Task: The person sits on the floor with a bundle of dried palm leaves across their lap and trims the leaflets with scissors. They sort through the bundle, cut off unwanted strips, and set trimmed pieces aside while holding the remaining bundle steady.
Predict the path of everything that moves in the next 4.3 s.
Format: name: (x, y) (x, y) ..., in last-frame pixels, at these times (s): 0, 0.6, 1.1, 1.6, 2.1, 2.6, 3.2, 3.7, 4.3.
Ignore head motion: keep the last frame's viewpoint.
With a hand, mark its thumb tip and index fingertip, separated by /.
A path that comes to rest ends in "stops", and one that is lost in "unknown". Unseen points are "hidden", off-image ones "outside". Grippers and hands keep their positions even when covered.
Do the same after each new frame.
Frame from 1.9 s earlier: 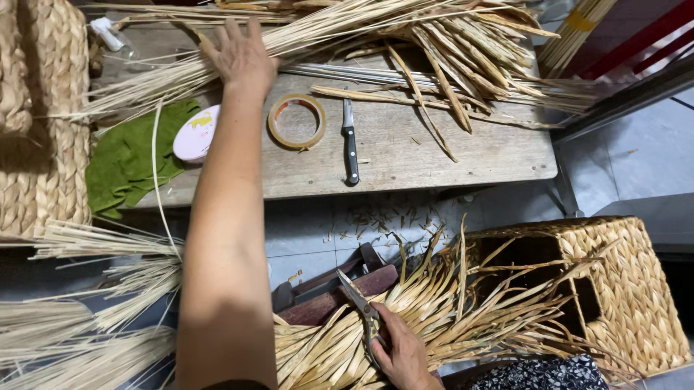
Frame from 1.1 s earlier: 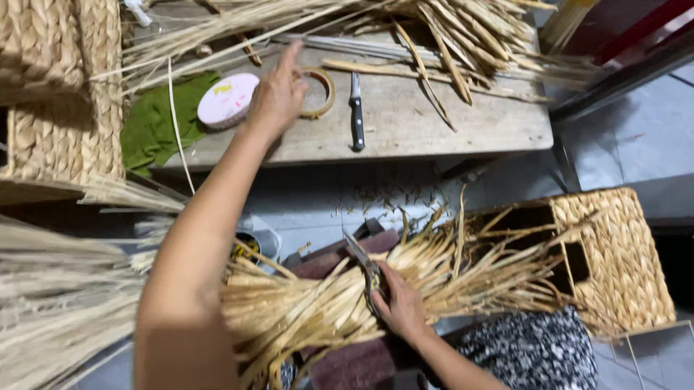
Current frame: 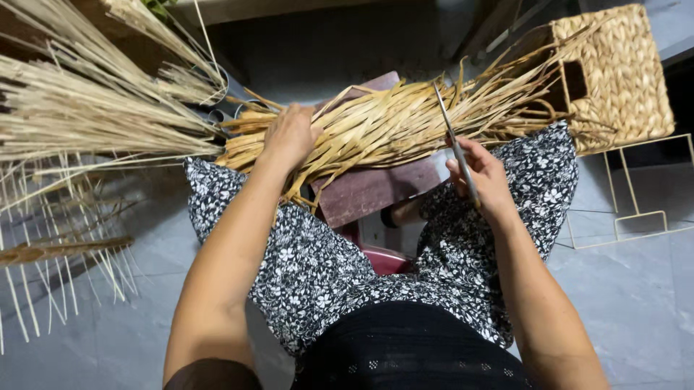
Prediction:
metal scissors: (454, 143) (453, 159) (455, 164) (452, 166) (452, 163) (459, 167) (449, 210) (462, 219) (413, 267)
small bunch of dried leaf strips: hidden (297, 193) (309, 213) (332, 209) (180, 262) (319, 254) (413, 254) (400, 267) (392, 278)
left hand: (321, 132)/(312, 113) (321, 136)/(316, 131) (312, 176)/(314, 170) (324, 228)/(342, 207) (201, 256)/(229, 241) (322, 263)/(335, 245) (411, 272)/(409, 255) (399, 268)/(402, 256) (382, 266)/(387, 253)
right hand: (449, 163)/(450, 141) (446, 178)/(447, 156) (447, 180)/(450, 159) (444, 181)/(446, 162) (445, 180)/(447, 158) (452, 183)/(448, 160) (427, 251)/(434, 199) (439, 264)/(443, 209) (404, 314)/(414, 250)

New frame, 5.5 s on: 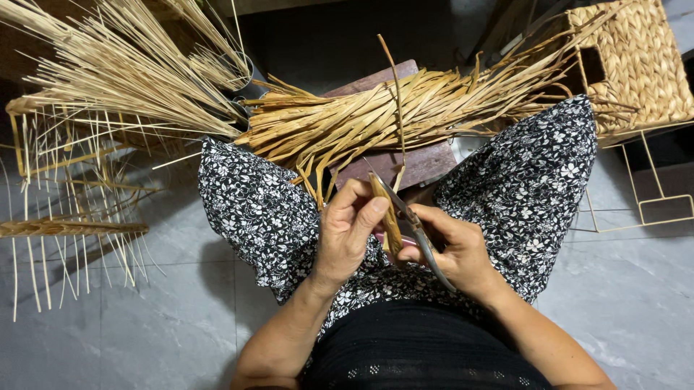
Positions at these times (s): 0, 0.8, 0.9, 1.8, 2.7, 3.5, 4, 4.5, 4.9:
metal scissors: (412, 222) (400, 179) (389, 178) (405, 202) (410, 172) (423, 164) (426, 182) (401, 197) (402, 194)
small bunch of dried leaf strips: (389, 217) (337, 188) (340, 189) (341, 183) (313, 160) (102, 254) (323, 170) (351, 189) (359, 191)
left hand: (380, 201)/(384, 202) (302, 140)/(312, 133) (311, 139)/(316, 137) (311, 135)/(313, 140) (296, 126)/(294, 121) outside/(30, 270) (334, 166)/(339, 163) (362, 185)/(366, 174) (371, 185)/(381, 179)
right hand: (400, 255)/(406, 209) (391, 194)/(389, 163) (391, 193)/(389, 168) (401, 209)/(404, 193) (404, 184)/(407, 171) (411, 177)/(417, 162) (409, 215)/(412, 168) (385, 243)/(397, 178) (382, 238)/(400, 175)

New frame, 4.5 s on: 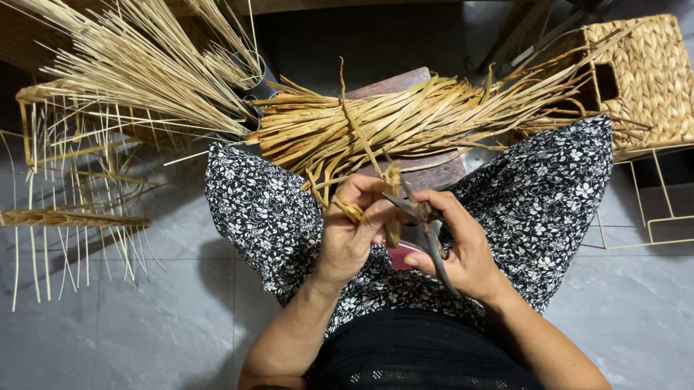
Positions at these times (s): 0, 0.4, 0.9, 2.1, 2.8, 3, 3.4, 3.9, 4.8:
metal scissors: (423, 217) (424, 214) (426, 218) (372, 83) (349, 103) (355, 108) (358, 43) (371, 113) (387, 191)
large bundle of dried palm leaves: (396, 119) (396, 119) (396, 119) (391, 114) (382, 123) (384, 129) (362, 83) (187, 37) (364, 129)
small bunch of dried leaf strips: (374, 208) (381, 209) (390, 211) (382, 228) (383, 183) (389, 183) (384, 162) (366, 159) (342, 154)
left hand: (386, 205)/(389, 193) (393, 204)/(403, 198) (401, 204)/(408, 205) (372, 170)/(375, 176) (353, 134)/(359, 139) (351, 133)/(356, 132) (353, 103)/(353, 94) outside (375, 151)/(367, 118)
right hand: (405, 263)/(419, 197) (402, 257)/(422, 195) (406, 254)/(420, 206) (366, 109)/(378, 71) (340, 118)/(351, 99) (342, 121)/(356, 103) (349, 75)/(368, 42) unknown

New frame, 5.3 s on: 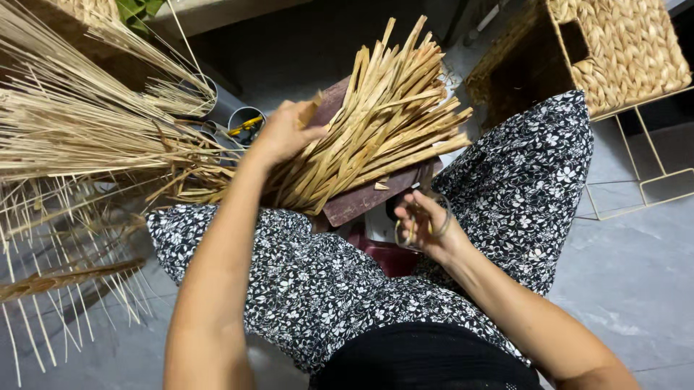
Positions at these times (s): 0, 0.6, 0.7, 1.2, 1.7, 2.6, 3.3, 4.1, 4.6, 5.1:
metal scissors: (423, 217) (419, 187) (396, 179) (431, 159) (506, 123) (411, 164) (411, 167) (420, 165) (422, 160) (441, 156)
small bunch of dried leaf strips: (307, 116) (337, 104) (340, 105) (351, 116) (381, 168) (360, 159) (364, 156) (338, 121) (348, 154) (345, 130)
left hand: (327, 133)/(315, 104) (349, 111)/(341, 106) (351, 115)/(344, 106) (369, 124)/(365, 124) (404, 180)/(406, 172) (389, 155)/(394, 150) (389, 151)/(392, 151) (353, 88)/(352, 93) (365, 117)/(355, 110) (374, 117)/(370, 112)
right hand: (414, 195)/(408, 200) (413, 206)/(405, 193) (397, 191)/(391, 182) (419, 170)/(420, 158) (461, 144)/(479, 110) (391, 204)/(415, 151) (392, 199)/(407, 161) (408, 169)/(407, 161) (413, 166)/(410, 162) (425, 173)/(434, 142)

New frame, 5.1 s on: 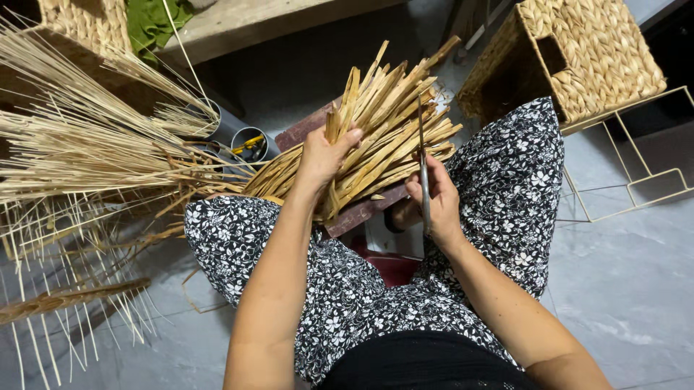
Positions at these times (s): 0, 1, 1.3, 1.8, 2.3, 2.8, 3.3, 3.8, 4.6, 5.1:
metal scissors: (423, 168) (411, 183) (411, 183) (413, 183) (409, 179) (400, 179) (406, 171) (428, 168) (405, 172) (407, 178)
small bunch of dried leaf strips: (333, 146) (354, 155) (366, 160) (368, 160) (298, 134) (339, 119) (339, 121) (343, 152) (359, 147) (366, 149)
left hand: (359, 133)/(356, 129) (380, 154)/(377, 149) (391, 161)/(390, 161) (392, 162)/(391, 160) (300, 114)/(312, 115) (347, 115)/(348, 108) (355, 115)/(353, 114) (364, 157)/(365, 153) (381, 151)/(383, 146) (388, 155)/(391, 150)
right hand: (408, 184)/(417, 155) (391, 202)/(403, 159) (389, 201)/(403, 159) (392, 200)/(403, 171) (395, 188)/(399, 174) (392, 182)/(390, 190) (395, 179)/(395, 171) (409, 181)/(419, 153) (384, 202)/(404, 158) (384, 202)/(406, 160)

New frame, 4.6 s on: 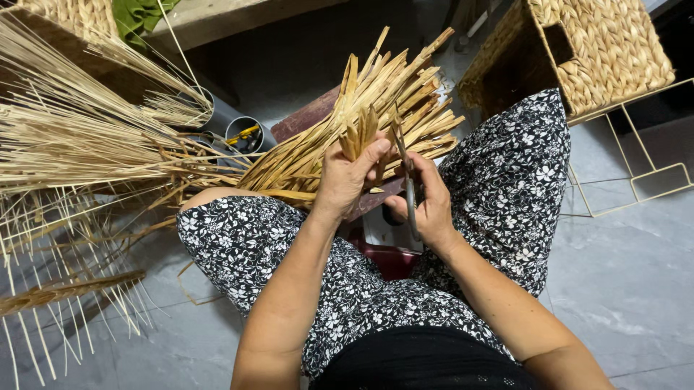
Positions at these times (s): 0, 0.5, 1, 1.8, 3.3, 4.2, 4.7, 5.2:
metal scissors: (407, 168) (409, 173) (411, 179) (436, 165) (405, 154) (437, 120) (420, 154) (396, 162)
small bunch of dried leaf strips: (360, 141) (368, 143) (371, 145) (335, 130) (333, 109) (368, 142) (355, 138) (351, 138)
left hand: (382, 146)/(384, 140) (390, 150)/(393, 145) (392, 151)/(395, 146) (357, 129)/(365, 132) (356, 114)/(348, 105) (393, 152)/(394, 139) (380, 143)/(377, 132) (371, 144)/(372, 136)
right hand: (385, 198)/(406, 153) (385, 198)/(408, 155) (390, 198)/(400, 164) (412, 183)/(417, 158) (399, 166)/(397, 157) (404, 158)/(418, 118) (397, 174)/(415, 132) (380, 197)/(397, 149)

